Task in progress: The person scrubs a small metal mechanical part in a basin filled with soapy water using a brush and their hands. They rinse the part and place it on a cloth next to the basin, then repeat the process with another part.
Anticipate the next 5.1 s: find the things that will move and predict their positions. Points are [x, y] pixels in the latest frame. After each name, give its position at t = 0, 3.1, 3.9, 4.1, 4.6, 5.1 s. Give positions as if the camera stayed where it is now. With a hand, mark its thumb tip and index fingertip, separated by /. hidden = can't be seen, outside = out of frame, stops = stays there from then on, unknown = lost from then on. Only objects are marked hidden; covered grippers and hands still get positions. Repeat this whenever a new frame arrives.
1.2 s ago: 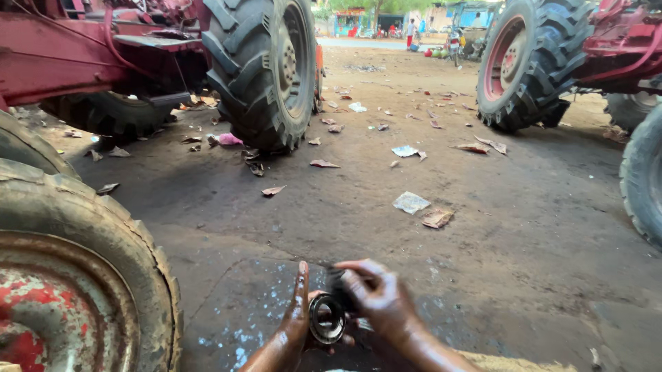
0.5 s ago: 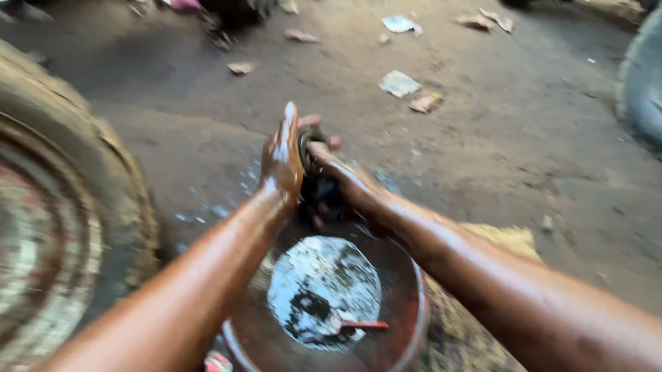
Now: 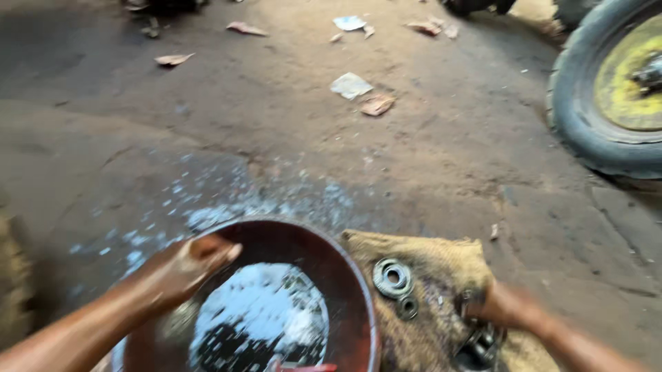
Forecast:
steel bearing ring: [471, 303] [416, 288] stops
black scrubbing rag: hidden hidden [282, 210] [289, 280] [272, 313] [265, 263]
short metal roller chain piece: [479, 348] [497, 348] [238, 243] [221, 273] [223, 278] [223, 263]
left hand: [238, 249]/[236, 256] [267, 276]/[241, 281] [223, 212]/[237, 218] [220, 251]/[225, 251] [204, 255]/[229, 253] [220, 241]/[232, 248]
right hand: [463, 308]/[466, 287] [486, 362]/[509, 339] [290, 217]/[280, 200] [291, 264]/[289, 256] [287, 312]/[280, 295] [265, 256]/[266, 263]

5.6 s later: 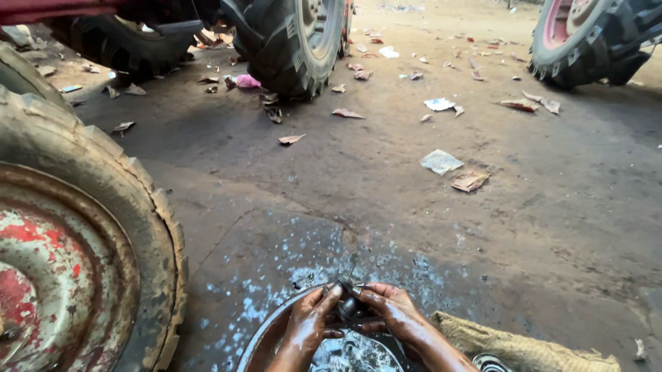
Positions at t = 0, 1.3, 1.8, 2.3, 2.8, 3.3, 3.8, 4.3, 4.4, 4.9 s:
short metal roller chain piece: [346, 298] [338, 299] [358, 295] [365, 293] [356, 290] [366, 286] [348, 295] [334, 295] [337, 297] [350, 311]
left hand: [335, 289]/[342, 291] [328, 285]/[330, 281] [351, 282]/[350, 268] [360, 290]/[351, 277] [341, 279]/[338, 266] [358, 289]/[353, 278] [330, 270]/[340, 293] [324, 280]/[332, 282] [326, 285]/[333, 286] [317, 277]/[344, 286]
right hand: [359, 292]/[353, 293] [351, 294]/[347, 302] [369, 281]/[358, 290] [377, 272]/[372, 282] [369, 271]/[357, 277] [379, 270]/[368, 291] [357, 279]/[346, 298] [348, 304]/[344, 305] [363, 303]/[358, 308] outside

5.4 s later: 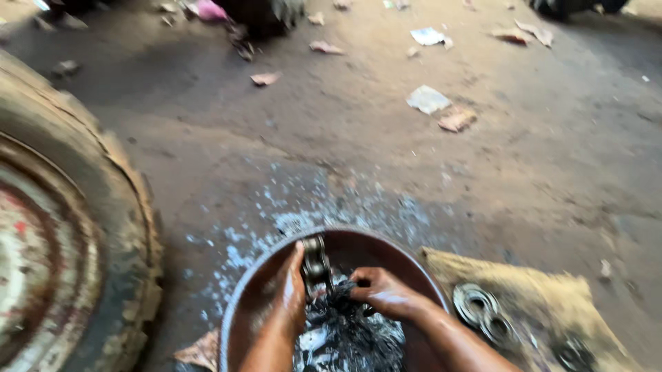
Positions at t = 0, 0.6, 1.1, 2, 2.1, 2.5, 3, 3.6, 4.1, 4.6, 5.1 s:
black scrubbing rag: [342, 300] [333, 246] [342, 259] [325, 267] [327, 268] [324, 253] [319, 258] [332, 260] [337, 276] [330, 282] [322, 288]
short metal roller chain piece: [316, 263] [327, 275] [332, 284] [314, 260] [315, 266] [315, 241] [300, 246] [311, 248] [291, 257] [318, 283] [314, 274]
left hand: [298, 245]/[316, 250] [318, 277]/[330, 280] [317, 277]/[326, 281] [312, 255]/[327, 256] [311, 257]/[325, 259] [302, 236]/[321, 237] [297, 236]/[305, 239] [309, 237]/[309, 235] [277, 245]/[282, 250] [301, 258]/[316, 262] [299, 258]/[308, 265]
right hand: [352, 297]/[354, 295] [341, 250]/[349, 236] [349, 261]/[346, 252] [326, 279]/[326, 264] [328, 278]/[331, 263] [319, 284]/[321, 271] [320, 274]/[322, 239] [335, 274]/[339, 250] [348, 292]/[348, 267] [367, 326]/[369, 310] [328, 294]/[323, 274]

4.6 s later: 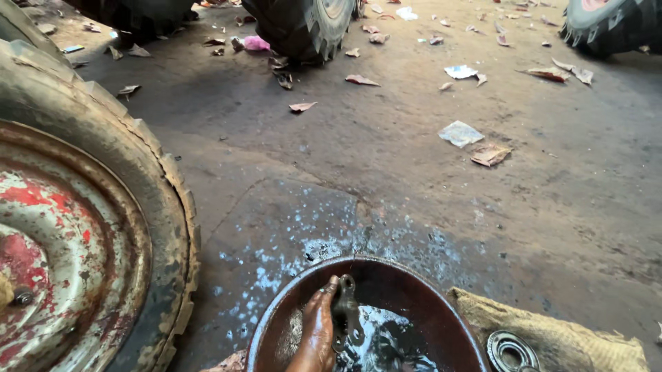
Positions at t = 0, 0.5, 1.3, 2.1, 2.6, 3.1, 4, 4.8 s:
black scrubbing rag: [358, 305] [350, 311] [352, 293] [356, 277] [346, 266] [374, 266] [342, 285] [372, 279]
short metal roller chain piece: [346, 305] [341, 295] [346, 327] [341, 290] [345, 290] [363, 282] [340, 301] [363, 331]
left hand: [331, 277]/[344, 283] [328, 277]/[335, 285] [334, 302]/[339, 308] [337, 274]/[344, 282] [326, 263]/[336, 276] [351, 258]/[359, 274] [327, 274]/[338, 282] [352, 302]/[363, 313]
right hand: [390, 356]/[393, 339] [355, 317]/[351, 296] [348, 300]/[353, 286] [353, 285]/[357, 278] [349, 267]/[356, 256] [369, 268]/[365, 255] [333, 285]/[339, 276] [366, 278]/[375, 275]

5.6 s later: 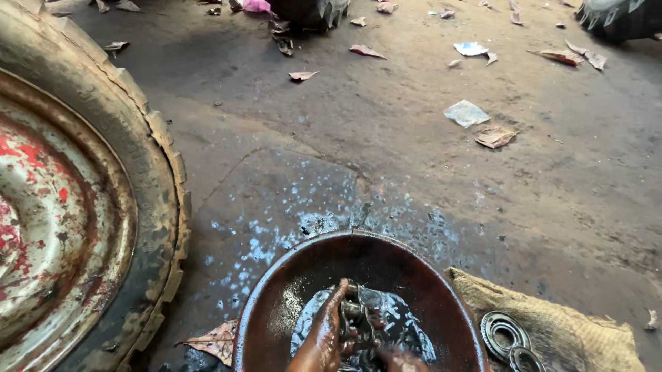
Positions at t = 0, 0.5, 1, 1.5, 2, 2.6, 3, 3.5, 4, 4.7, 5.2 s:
black scrubbing rag: [369, 360] [344, 300] [347, 313] [378, 275] [363, 277] [406, 285] [374, 281] [333, 308] [340, 315] [335, 320] [353, 280]
short metal roller chain piece: [356, 315] [338, 316] [334, 298] [366, 312] [358, 314] [362, 309] [348, 305] [319, 289] [323, 298] [311, 292] [345, 313]
left hand: [341, 281]/[358, 295] [327, 286]/[345, 296] [332, 285]/[345, 290] [354, 290]/[366, 296] [345, 294]/[356, 297] [348, 284]/[359, 289] [334, 275]/[348, 287] [309, 272]/[321, 281] [305, 277]/[319, 283] [292, 270]/[308, 274] [331, 278]/[346, 281]
right hand: [378, 349]/[380, 337] [356, 306]/[357, 290] [355, 319]/[355, 298] [377, 274]/[382, 263] [371, 275]/[370, 294] [412, 275]/[414, 288] [380, 275]/[374, 281] [323, 308]/[334, 294] [332, 315]/[334, 297] [321, 317]/[322, 307] [357, 278]/[361, 271]

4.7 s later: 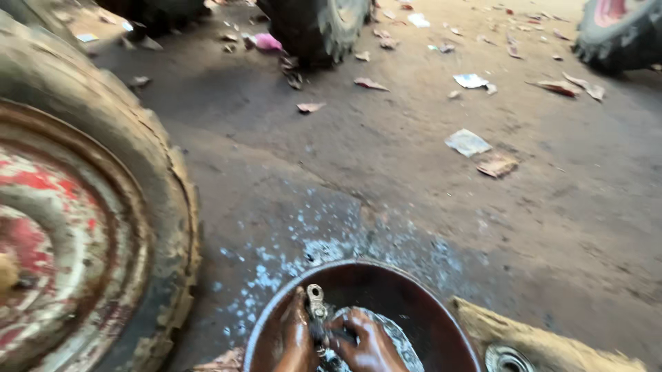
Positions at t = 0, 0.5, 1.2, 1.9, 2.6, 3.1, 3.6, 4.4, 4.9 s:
black scrubbing rag: [339, 336] [356, 297] [359, 306] [361, 314] [358, 321] [379, 360] [387, 348] [370, 321] [345, 303]
short metal roller chain piece: [317, 310] [350, 331] [355, 337] [347, 347] [347, 333] [341, 334] [348, 315] [334, 332] hidden
left hand: [299, 288]/[314, 293] [336, 296]/[351, 300] [348, 293]/[359, 304] [340, 295]/[346, 307] [351, 296]/[351, 309] [338, 294]/[353, 311] [331, 293]/[357, 300] [334, 312]/[339, 322] [342, 319]/[348, 315]
right hand: [326, 333]/[328, 323] [360, 295]/[364, 289] [378, 360]/[380, 351] [363, 314]/[377, 301] [354, 321]/[356, 328] [386, 364]/[384, 350] [382, 370]/[383, 354] [386, 291]/[373, 297] [343, 320]/[342, 296]

